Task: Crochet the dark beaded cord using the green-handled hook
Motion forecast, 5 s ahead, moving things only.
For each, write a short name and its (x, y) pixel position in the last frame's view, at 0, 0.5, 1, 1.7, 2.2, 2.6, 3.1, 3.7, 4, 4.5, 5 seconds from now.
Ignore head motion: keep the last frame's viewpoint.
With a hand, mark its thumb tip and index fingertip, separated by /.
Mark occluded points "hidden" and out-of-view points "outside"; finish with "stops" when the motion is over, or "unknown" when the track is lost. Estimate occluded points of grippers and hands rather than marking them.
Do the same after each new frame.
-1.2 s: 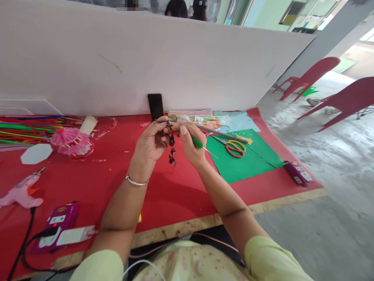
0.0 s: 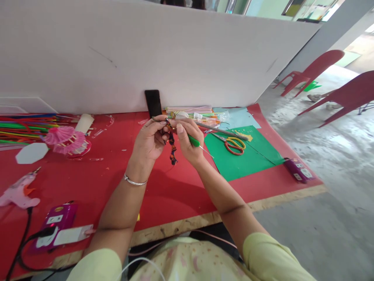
green-handled crochet hook: (192, 140) (188, 140) (193, 138) (200, 134) (200, 135) (200, 135) (198, 136) (197, 135) (194, 129) stops
dark beaded cord: (172, 144) (171, 144) (173, 144) (168, 138) (169, 138) (172, 140) (172, 141) (172, 140) (174, 141) (165, 138) (167, 138)
right hand: (179, 126)/(169, 125) (177, 128)/(168, 127) (180, 126)/(173, 125) (189, 119)/(176, 126) (190, 120)/(178, 128) (188, 121)/(177, 127) (184, 123)/(175, 130) (188, 121)/(176, 130) (189, 116)/(176, 121) (191, 114)/(179, 123) (187, 117)/(178, 124)

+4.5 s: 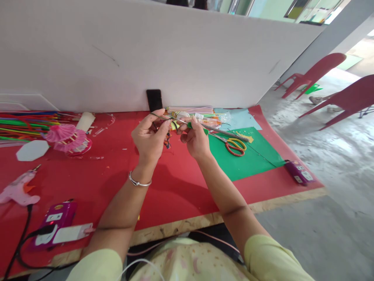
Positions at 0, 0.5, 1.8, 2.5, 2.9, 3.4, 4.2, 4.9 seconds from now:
green-handled crochet hook: (198, 129) (197, 130) (200, 132) (196, 134) (195, 131) (195, 134) (188, 122) (186, 119)
left hand: (171, 120)/(164, 111) (169, 120)/(164, 113) (173, 122)/(168, 117) (178, 124)/(172, 113) (176, 129)/(170, 113) (176, 127)/(170, 112) (172, 123)/(166, 121) (172, 122)/(165, 121)
right hand: (193, 114)/(181, 123) (189, 117)/(180, 124) (191, 117)/(180, 124) (186, 121)/(176, 131) (188, 119)/(176, 130) (184, 122)/(177, 134) (170, 134)/(171, 133) (173, 132)/(172, 131)

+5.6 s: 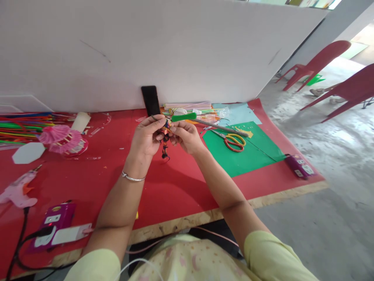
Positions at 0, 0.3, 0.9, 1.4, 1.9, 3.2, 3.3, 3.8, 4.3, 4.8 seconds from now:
green-handled crochet hook: (183, 117) (186, 119) (185, 119) (190, 127) (188, 127) (192, 123) (192, 122) (187, 145) (193, 139) (189, 132)
dark beaded cord: (165, 140) (166, 142) (166, 140) (173, 145) (172, 148) (177, 148) (176, 147) (168, 131) (171, 136) (167, 151)
left hand: (168, 121)/(162, 118) (169, 122)/(163, 119) (169, 121)/(164, 119) (175, 125)/(169, 114) (172, 130)/(160, 101) (168, 135)/(167, 115) (167, 135)/(166, 114) (164, 131)/(165, 112) (162, 134)/(165, 120) (172, 132)/(172, 119)
right hand: (169, 126)/(170, 129) (169, 126)/(172, 133) (170, 126)/(170, 133) (182, 116)/(177, 131) (182, 117)/(174, 133) (179, 119)/(179, 132) (179, 118)/(179, 132) (172, 141)/(169, 134) (179, 137)/(172, 141) (186, 115)/(176, 136)

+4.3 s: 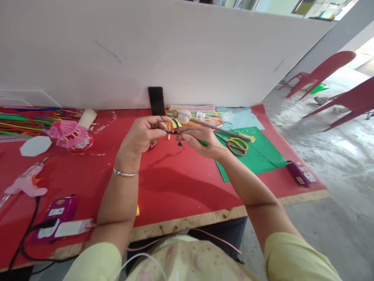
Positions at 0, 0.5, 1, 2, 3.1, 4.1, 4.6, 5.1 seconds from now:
green-handled crochet hook: (199, 141) (195, 134) (194, 138) (194, 136) hidden (201, 144) stops
dark beaded cord: (177, 137) (172, 151) (177, 142) (175, 147) (169, 140) (171, 150) (170, 154) (174, 149)
left hand: (169, 134)/(172, 121) (179, 133)/(178, 120) (177, 129)/(174, 114) (179, 131)/(172, 104) (174, 125)/(166, 102) (171, 140)/(179, 121) (169, 143)/(180, 127) (173, 140)/(180, 123)
right hand: (185, 138)/(177, 142) (193, 117)/(181, 137) (193, 127)/(180, 134) (192, 124)/(179, 135) unknown

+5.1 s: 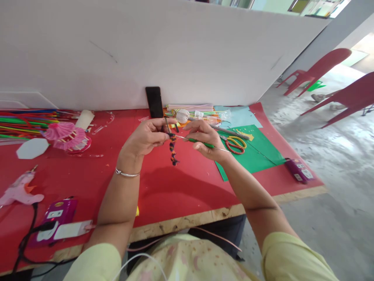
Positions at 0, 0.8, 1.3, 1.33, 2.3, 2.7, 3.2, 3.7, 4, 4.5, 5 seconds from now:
green-handled crochet hook: (200, 143) (199, 135) (196, 134) (196, 134) (192, 135) (192, 135) (195, 131) (196, 132) (194, 135) (197, 127) (201, 129)
dark beaded cord: (172, 148) (173, 142) (172, 141) (172, 141) (172, 142) (175, 138) (176, 145) (175, 146) (174, 139) (180, 152) (179, 154)
left hand: (171, 140)/(177, 122) (167, 130)/(168, 121) (166, 130)/(167, 121) (166, 130)/(167, 121) (169, 131)/(170, 123) (174, 132)/(174, 116) (177, 134)/(168, 104) (178, 131)/(157, 99) (177, 131)/(158, 100) (180, 141)/(174, 110) (182, 141)/(172, 108)
right hand: (193, 150)/(182, 142) (192, 126)/(180, 135) (187, 126)/(178, 136) (187, 126)/(178, 136) (187, 127)/(177, 136) (186, 130)/(178, 136) (191, 121)/(180, 133) (187, 123)/(179, 130) (191, 127)/(180, 133) (187, 121)/(187, 136) (187, 125)/(190, 137)

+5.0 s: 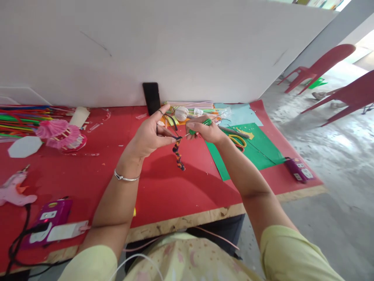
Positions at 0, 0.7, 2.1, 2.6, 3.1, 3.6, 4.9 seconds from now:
green-handled crochet hook: (200, 127) (185, 148) (199, 137) (192, 135) (192, 135) (198, 136) (199, 138)
dark beaded cord: (177, 154) (174, 136) (181, 157) (177, 133) (170, 140) (170, 155) (174, 150)
left hand: (179, 140)/(169, 105) (173, 135)/(170, 107) (178, 142)/(182, 120) (180, 127)/(170, 104) (168, 138)/(177, 117) (168, 143)/(180, 123) (174, 139)/(182, 125)
right hand: (185, 124)/(188, 136) (169, 149)/(173, 138) (186, 129)/(183, 145) (182, 126)/(175, 135) (185, 136)/(176, 139) (186, 144)/(180, 143) (188, 136)/(181, 142)

